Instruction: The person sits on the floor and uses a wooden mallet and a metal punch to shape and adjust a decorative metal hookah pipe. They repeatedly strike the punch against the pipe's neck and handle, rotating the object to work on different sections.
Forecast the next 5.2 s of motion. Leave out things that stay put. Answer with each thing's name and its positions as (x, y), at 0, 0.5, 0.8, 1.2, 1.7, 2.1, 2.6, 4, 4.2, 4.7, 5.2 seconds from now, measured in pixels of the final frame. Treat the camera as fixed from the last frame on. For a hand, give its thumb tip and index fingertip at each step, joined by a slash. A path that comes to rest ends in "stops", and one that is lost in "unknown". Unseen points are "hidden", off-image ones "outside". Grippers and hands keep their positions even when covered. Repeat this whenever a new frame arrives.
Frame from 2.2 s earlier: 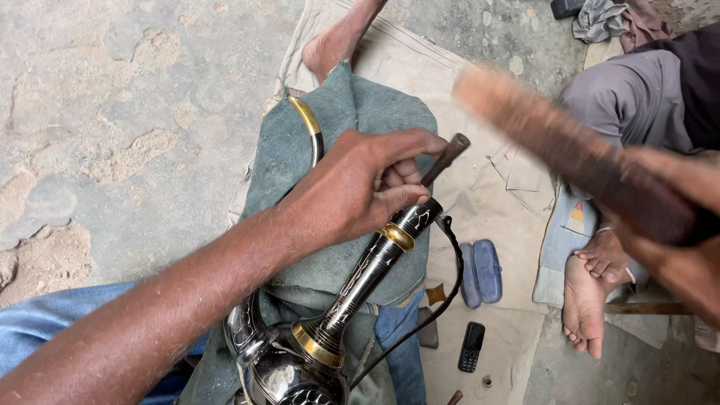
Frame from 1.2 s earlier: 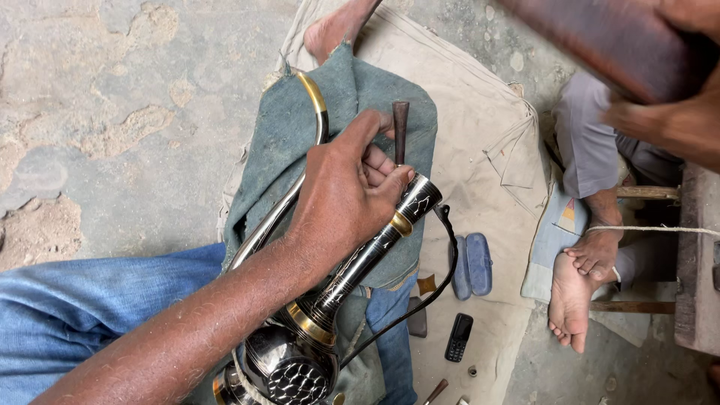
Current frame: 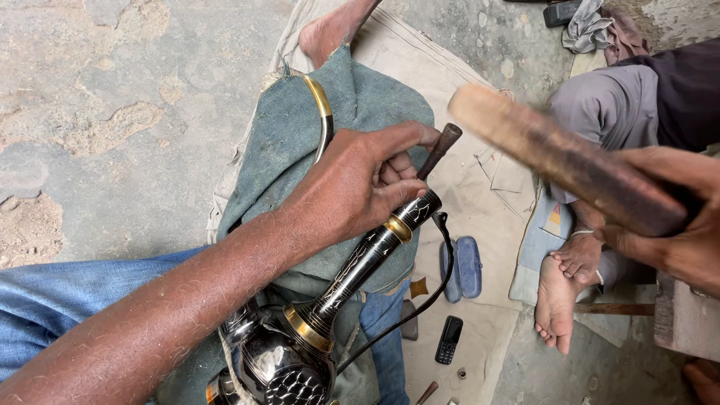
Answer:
wooden mallet stick: (568, 160) (670, 97) (635, 90) (566, 85) (511, 256) (399, 346) (396, 353) (396, 353) (396, 353) (393, 353) (543, 265)
dark metal punch: (436, 155) (436, 150) (430, 150) (412, 144) (239, 196) (214, 293) (193, 334) (143, 317) (189, 379) (236, 257) (321, 186)
black and gold engraved metal vessel (hookah/ewer): (330, 303) (330, 303) (330, 303) (330, 303) (330, 303) (330, 303) (324, 299) (267, 379) (267, 390) (267, 377) (267, 377)
thin beige rope loop: (234, 375) (234, 375) (234, 375) (234, 375) (234, 375) (234, 375) (266, 382) (262, 402) outside outside outside
left hand: (424, 190)/(437, 142) (422, 184)/(438, 133) (419, 186)/(433, 140) (410, 180)/(409, 136) (257, 224)/(259, 187) (234, 302)/(225, 281) (200, 347)/(209, 319) (179, 351)/(160, 286) (188, 375)/(212, 365) (254, 291)/(261, 267) (334, 225)/(321, 188)
right hand: (588, 223)/(598, 168) (607, 212)/(626, 171) (598, 182)/(621, 169) (565, 147)/(599, 99) (455, 281)/(466, 266) (363, 323)/(389, 273) (349, 310)/(348, 279) (322, 404)/(340, 381) (336, 399)/(351, 371) (368, 383)/(394, 319) (475, 320)/(496, 276)

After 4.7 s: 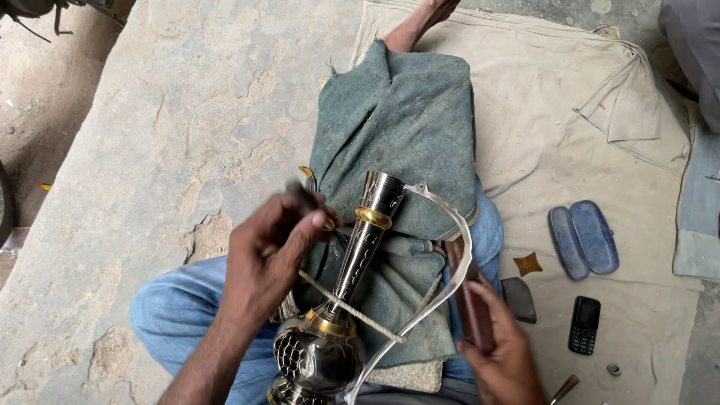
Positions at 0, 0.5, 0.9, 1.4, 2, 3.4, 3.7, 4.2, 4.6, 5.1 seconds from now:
wooden mallet stick: (471, 298) (620, 175) (496, 68) (502, 51) (515, 83) (544, 242) (541, 250) (514, 243) (587, 242) (613, 221)
dark metal punch: (308, 200) (364, 143) (364, 142) (374, 139) (388, 150) (454, 176) (457, 186) (455, 201) (449, 182) (397, 145)
left hand: (323, 224)/(328, 209) (379, 171)/(365, 145) (380, 171)/(361, 130) (390, 173)/(369, 132) (397, 181)/(385, 136) (424, 185)/(462, 170) (424, 179)/(474, 175) (416, 189)/(470, 188) (412, 170)/(453, 171) (405, 168)/(404, 133)
right hand: (465, 346)/(483, 280) (566, 263)/(591, 216) (558, 138)/(555, 94) (532, 97)/(486, 78) (563, 153)/(523, 124) (497, 305)/(511, 274) (485, 315)/(505, 279) (483, 315)/(498, 286) (524, 277)/(535, 262) (545, 234)/(556, 211)

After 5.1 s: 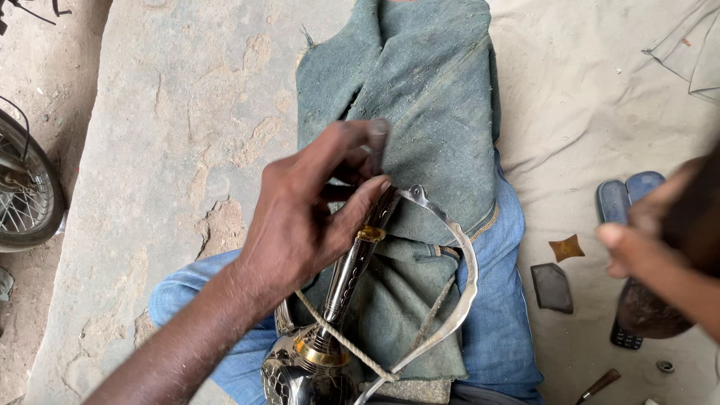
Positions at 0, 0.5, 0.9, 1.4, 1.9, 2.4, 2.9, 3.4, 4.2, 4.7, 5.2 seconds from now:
wooden mallet stick: (681, 247) (513, 112) (494, 139) (631, 136) (639, 167) (623, 161) (575, 200) (548, 142) (513, 124) (571, 181) (652, 201)
dark metal punch: (376, 149) (353, 158) (369, 171) (431, 165) (443, 176) (422, 157) (423, 169) (400, 147) (379, 153) (434, 160) (446, 167)
left hand: (388, 175)/(384, 133) (377, 187)/(350, 138) (387, 193)/(369, 159) (416, 196)/(433, 146) (413, 198)/(445, 161) (418, 189)/(439, 142) (400, 195)/(436, 148) (392, 183)/(403, 135) (392, 187)/(383, 136) (412, 193)/(431, 147) (417, 190)/(447, 150)
right hand: (583, 238)/(600, 208) (591, 196)/(593, 146) (582, 180)/(573, 106) (592, 226)/(603, 215) (569, 231)/(592, 212) (585, 245)/(615, 197) (577, 258)/(604, 194) (591, 205)/(567, 141) (584, 182)/(587, 126) (575, 257)/(590, 231) (590, 274)/(611, 225)

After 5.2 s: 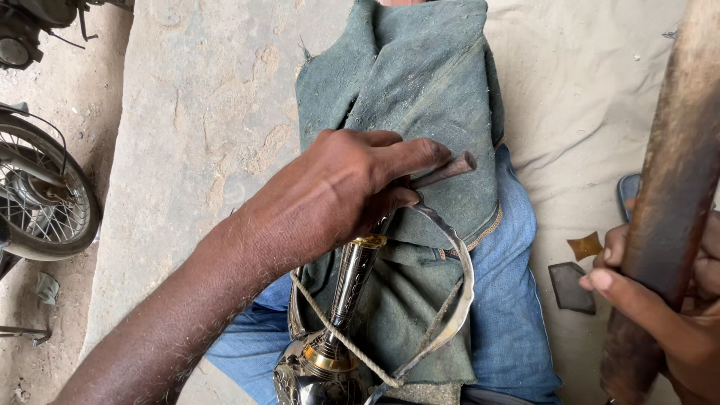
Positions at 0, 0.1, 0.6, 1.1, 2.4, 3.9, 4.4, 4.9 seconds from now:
wooden mallet stick: (669, 197) (663, 250) (546, 186) (707, 185) (675, 155) (482, 175) (525, 252) (555, 206)
dark metal punch: (442, 172) (442, 172) (426, 169) (390, 157) (345, 196) (296, 219) (234, 254) (342, 161)
left hand: (414, 196)/(442, 156) (410, 201)/(443, 159) (414, 196)/(438, 148) (397, 194)/(387, 147) (377, 212)/(351, 194) (337, 211)/(321, 201) (238, 269)/(231, 253) (355, 193)/(351, 183)
right hand: (605, 275)/(626, 224) (582, 284)/(613, 231) (578, 264)/(596, 240) (599, 234)/(627, 216) (585, 266)/(602, 248) (639, 261)/(671, 175) (495, 296)/(499, 255) (503, 264)/(524, 226)

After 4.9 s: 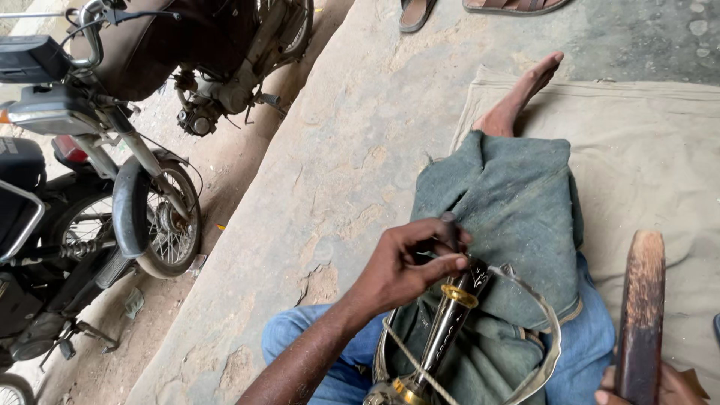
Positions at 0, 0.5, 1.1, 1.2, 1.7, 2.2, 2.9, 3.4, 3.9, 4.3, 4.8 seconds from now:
wooden mallet stick: (641, 326) outside (709, 238) (626, 273) (714, 221) (591, 231) (677, 204) (604, 207) (616, 200) (638, 204) outside
dark metal punch: (452, 234) (514, 238) (528, 247) (521, 247) (527, 241) (518, 238) (514, 235) (505, 229) (503, 230) (499, 227) (493, 223)
left hand: (459, 260)/(456, 252) (507, 261)/(521, 224) (514, 270)/(535, 235) (512, 266)/(527, 233) (511, 266)/(529, 232) (506, 264)/(525, 225) (499, 260)/(520, 223) (495, 255)/(511, 220) (491, 255)/(509, 219) (488, 252)/(503, 215) (486, 254)/(497, 208)
right hand: (581, 378)/(606, 342) (651, 376)/(671, 353) (690, 322)/(692, 274) (692, 335)/(679, 293) (670, 292)/(676, 260) (669, 298)/(658, 259) (680, 300)/(668, 252) (689, 292)/(669, 250) (690, 283)/(667, 247) (710, 287)/(682, 245) outside

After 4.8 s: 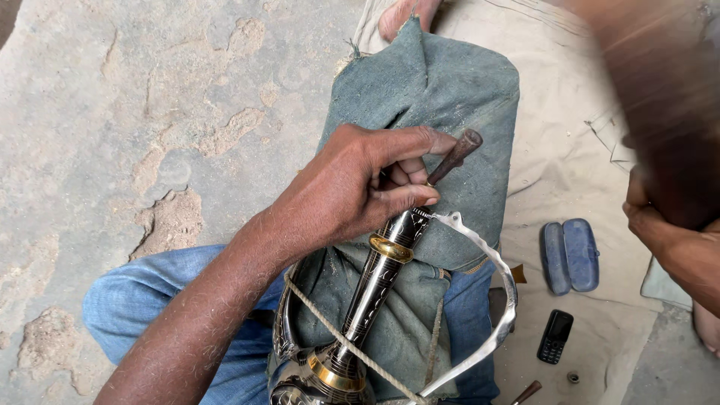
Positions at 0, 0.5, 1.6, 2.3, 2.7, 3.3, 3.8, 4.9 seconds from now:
wooden mallet stick: (658, 107) (593, 126) (611, 66) (609, 88) (628, 64) outside (622, 69) (577, 249)
dark metal punch: (451, 160) (444, 153) (432, 149) (424, 147) (417, 145) (412, 142) (407, 142) (476, 228)
left hand: (437, 200)/(458, 139) (430, 194)/(448, 135) (420, 192)/(436, 137) (417, 190)/(431, 136) (412, 191)/(426, 143) (409, 185)/(417, 132) (404, 187)/(416, 146) (459, 245)/(486, 220)
right hand: (635, 212)/(631, 207) (642, 207)/(633, 191) (669, 201)/(645, 167) (675, 179)/(660, 143) (680, 172)/(668, 137) (692, 148)/(685, 110) (703, 140)/(702, 102) (525, 303)/(547, 277)

